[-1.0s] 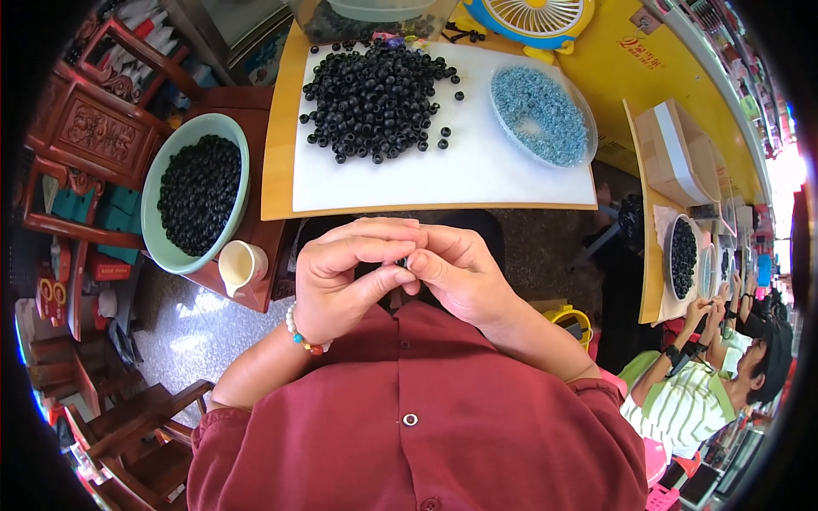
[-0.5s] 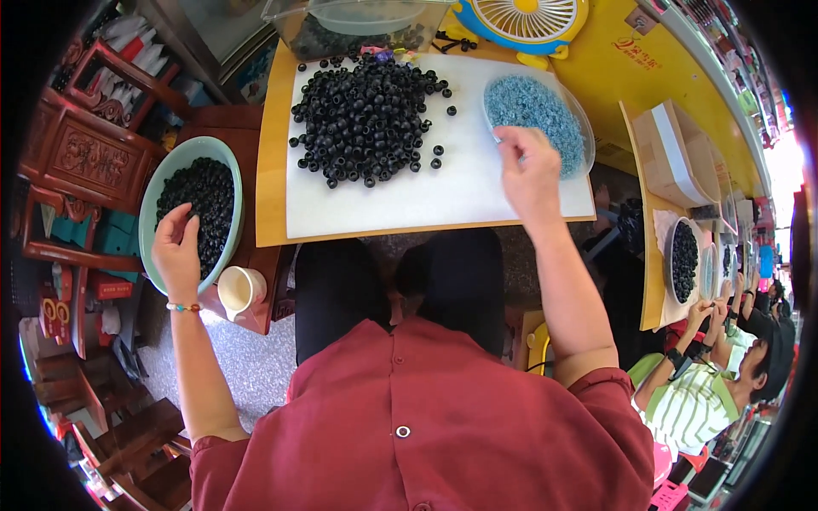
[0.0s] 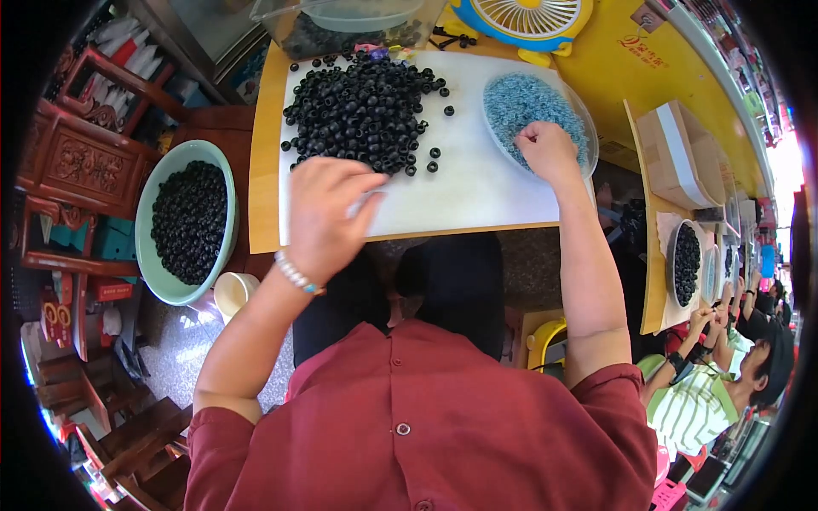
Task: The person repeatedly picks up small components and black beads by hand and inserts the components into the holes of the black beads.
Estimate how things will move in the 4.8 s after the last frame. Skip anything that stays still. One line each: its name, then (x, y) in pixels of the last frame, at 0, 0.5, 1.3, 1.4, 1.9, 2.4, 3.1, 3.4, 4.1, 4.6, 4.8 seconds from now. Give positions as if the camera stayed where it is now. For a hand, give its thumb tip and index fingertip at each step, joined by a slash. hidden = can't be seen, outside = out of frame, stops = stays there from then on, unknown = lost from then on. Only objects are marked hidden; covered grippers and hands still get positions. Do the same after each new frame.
black bead: (432, 167) (421, 196) (394, 267) (388, 265) (390, 263) (397, 271) (375, 239) (382, 240) (392, 283) (397, 296) (398, 307)
small blue component: hidden (518, 140) (413, 278) (412, 278) (401, 272) hidden hidden hidden hidden hidden hidden
black bead: hidden hidden hidden hidden hidden hidden hidden (440, 123) (403, 282) hidden hidden
left hand: (371, 191)/(376, 178) (436, 167)/(441, 162) (383, 271)/(399, 244) (374, 263)/(399, 242) (372, 257)/(400, 243) (387, 265)/(408, 246) (363, 236)/(380, 219) (367, 237)/(387, 221) (378, 277)/(399, 255) (396, 303)/(401, 270) (400, 315)/(400, 289)
right hand: (523, 137)/(526, 139) (529, 141)/(526, 131) (433, 284)/(427, 269) (430, 286)/(426, 271) (419, 276)/(413, 265) (408, 272)/(417, 257) (438, 117)/(430, 113) (443, 124)/(440, 115) (420, 284)/(412, 265) (424, 299)/(415, 281) (428, 302)/(410, 296)

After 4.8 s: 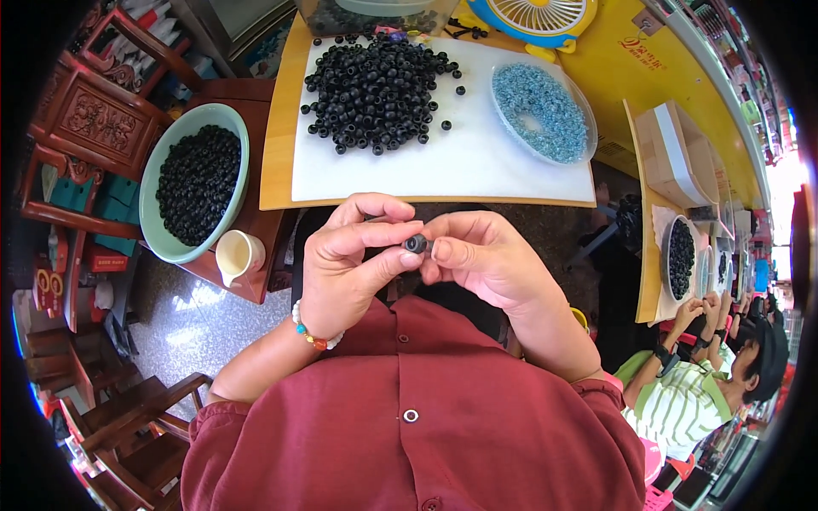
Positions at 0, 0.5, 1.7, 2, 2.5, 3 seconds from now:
left hand: (415, 255)/(418, 226) (413, 259)/(422, 238) (185, 175)/(174, 154) (145, 182)/(141, 180) (158, 188)/(159, 184) (121, 224)/(113, 210)
right hand: (444, 240)/(426, 236) (429, 241)/(423, 247) (461, 166)/(458, 161) (472, 159)/(468, 157) stops

